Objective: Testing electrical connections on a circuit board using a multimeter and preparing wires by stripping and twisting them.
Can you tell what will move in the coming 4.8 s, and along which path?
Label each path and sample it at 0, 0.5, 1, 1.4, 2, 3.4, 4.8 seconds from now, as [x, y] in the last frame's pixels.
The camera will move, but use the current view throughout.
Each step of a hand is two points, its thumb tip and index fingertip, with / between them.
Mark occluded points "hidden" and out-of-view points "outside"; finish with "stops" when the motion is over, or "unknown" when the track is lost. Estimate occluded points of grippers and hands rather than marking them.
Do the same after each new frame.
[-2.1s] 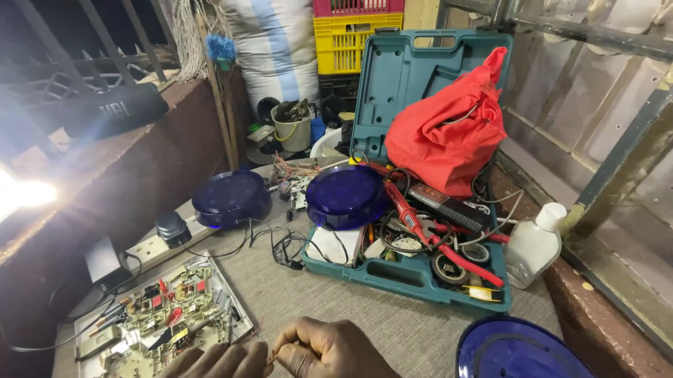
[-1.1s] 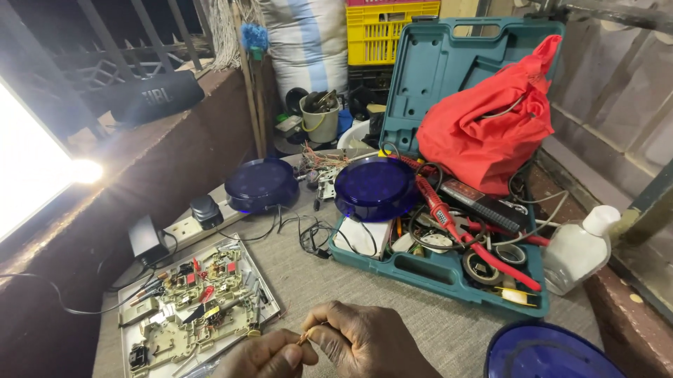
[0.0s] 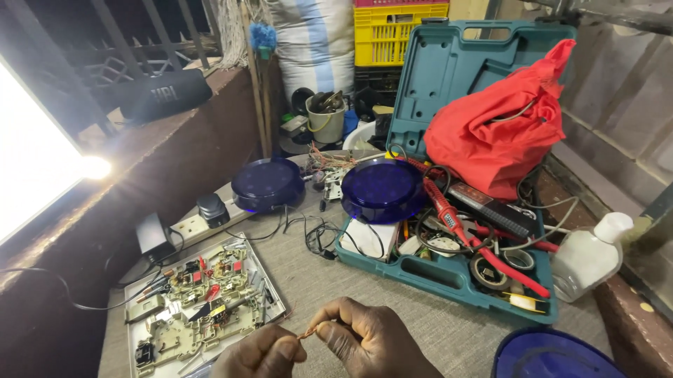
twisted copper wire: [307, 335] [319, 321] [306, 305] [327, 300] [327, 307] stops
left hand: [298, 340]/[301, 362] [312, 331]/[322, 319] [290, 286]/[300, 300] [308, 301]/[315, 300] [313, 294]/[319, 330] [319, 299]/[334, 327] [316, 296]/[333, 314]
right hand: [317, 331]/[312, 337] [319, 320]/[306, 330] [314, 321]/[304, 316] [335, 308]/[328, 307] [334, 305]/[335, 310] [338, 313]/[341, 310] [338, 302]/[337, 311]

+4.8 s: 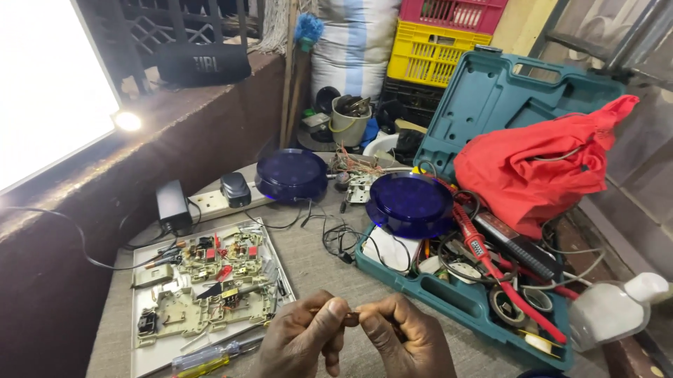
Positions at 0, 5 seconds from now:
twisted copper wire: [352, 314] [338, 325]
left hand: [345, 301]/[356, 323] [299, 247]/[319, 242]

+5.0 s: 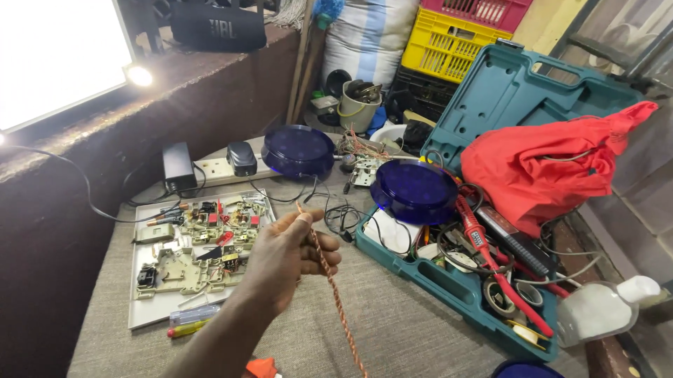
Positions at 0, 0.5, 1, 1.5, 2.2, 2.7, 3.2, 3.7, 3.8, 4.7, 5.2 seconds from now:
twisted copper wire: [335, 294] [334, 303] [337, 306] [327, 298] hidden hidden [333, 240] [328, 265] [327, 265] [329, 289] [329, 289]
red tester probe with indicator panel: [474, 233] [474, 233] [474, 233] [468, 216] [516, 152] [442, 144] [465, 131] [528, 96] [543, 79] [378, 141] [395, 158]
slim red tester probe: hidden hidden hidden hidden hidden hidden hidden hidden [470, 119] [357, 243] [310, 238]
left hand: [304, 215]/[323, 213] [310, 222]/[321, 226] [337, 241]/[325, 217] [343, 250]/[343, 230] [345, 259]/[345, 244] unknown

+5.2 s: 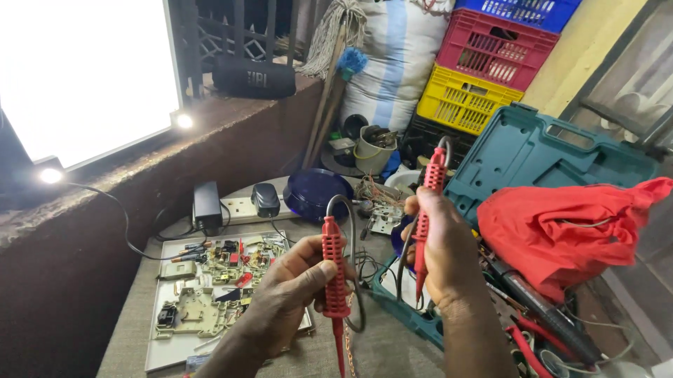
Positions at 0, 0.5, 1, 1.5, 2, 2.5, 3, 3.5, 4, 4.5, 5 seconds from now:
red tester probe with indicator panel: [428, 215] [426, 213] [474, 205] [441, 205] [388, 210] [308, 139] [321, 139] [240, 150] [216, 136] [208, 146] [207, 151]
slim red tester probe: [334, 283] [306, 278] [258, 256] [244, 259] [354, 300] [333, 209] [307, 228] [381, 233] [379, 229] [331, 171] [323, 173]
left hand: [331, 265]/[344, 245] [308, 253]/[336, 236] [251, 222]/[281, 217] [252, 217]/[293, 201] [396, 268]/[392, 263] [334, 168]/[336, 199] [332, 167]/[326, 182] [253, 170]/[259, 155] [228, 148]/[229, 148] [221, 159]/[214, 150] [219, 163]/[212, 153]
right hand: [424, 192]/[407, 208] [438, 189]/[418, 196] [474, 183]/[464, 214] [448, 204]/[418, 197] [383, 225]/[372, 214] [337, 295]/[325, 272] [352, 191]/[335, 206] [406, 180]/[385, 187] [392, 178]/[377, 180] [314, 157]/[343, 148] [306, 159]/[341, 146]

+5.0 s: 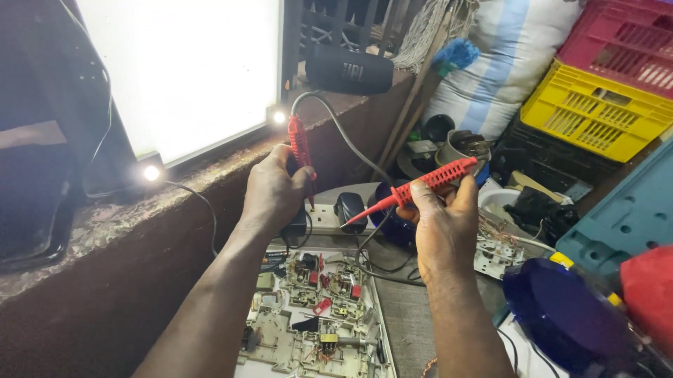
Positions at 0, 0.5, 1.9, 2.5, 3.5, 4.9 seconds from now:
slim red tester probe: [417, 189] [400, 178] [368, 171] [364, 173] [354, 168] [356, 168]
right hand: [416, 181]/[458, 167] [394, 177]/[435, 155] [368, 175]/[393, 151] [364, 175]/[385, 150] [358, 167]/[376, 141] [360, 167]/[377, 141]

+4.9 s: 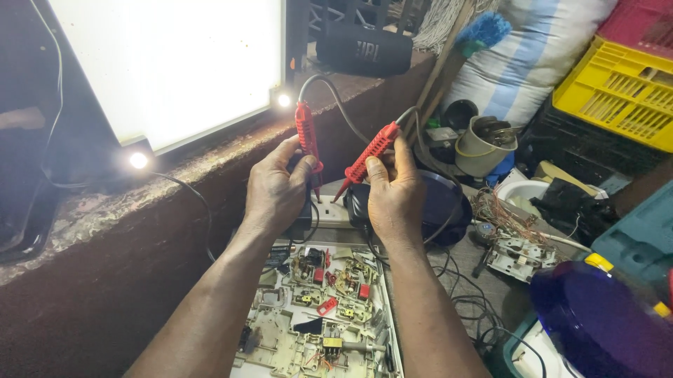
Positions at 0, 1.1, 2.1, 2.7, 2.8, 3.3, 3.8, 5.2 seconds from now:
right hand: [372, 158]/[392, 128] [374, 159]/[395, 129] [369, 161]/[392, 133] [357, 167]/[376, 139] stops

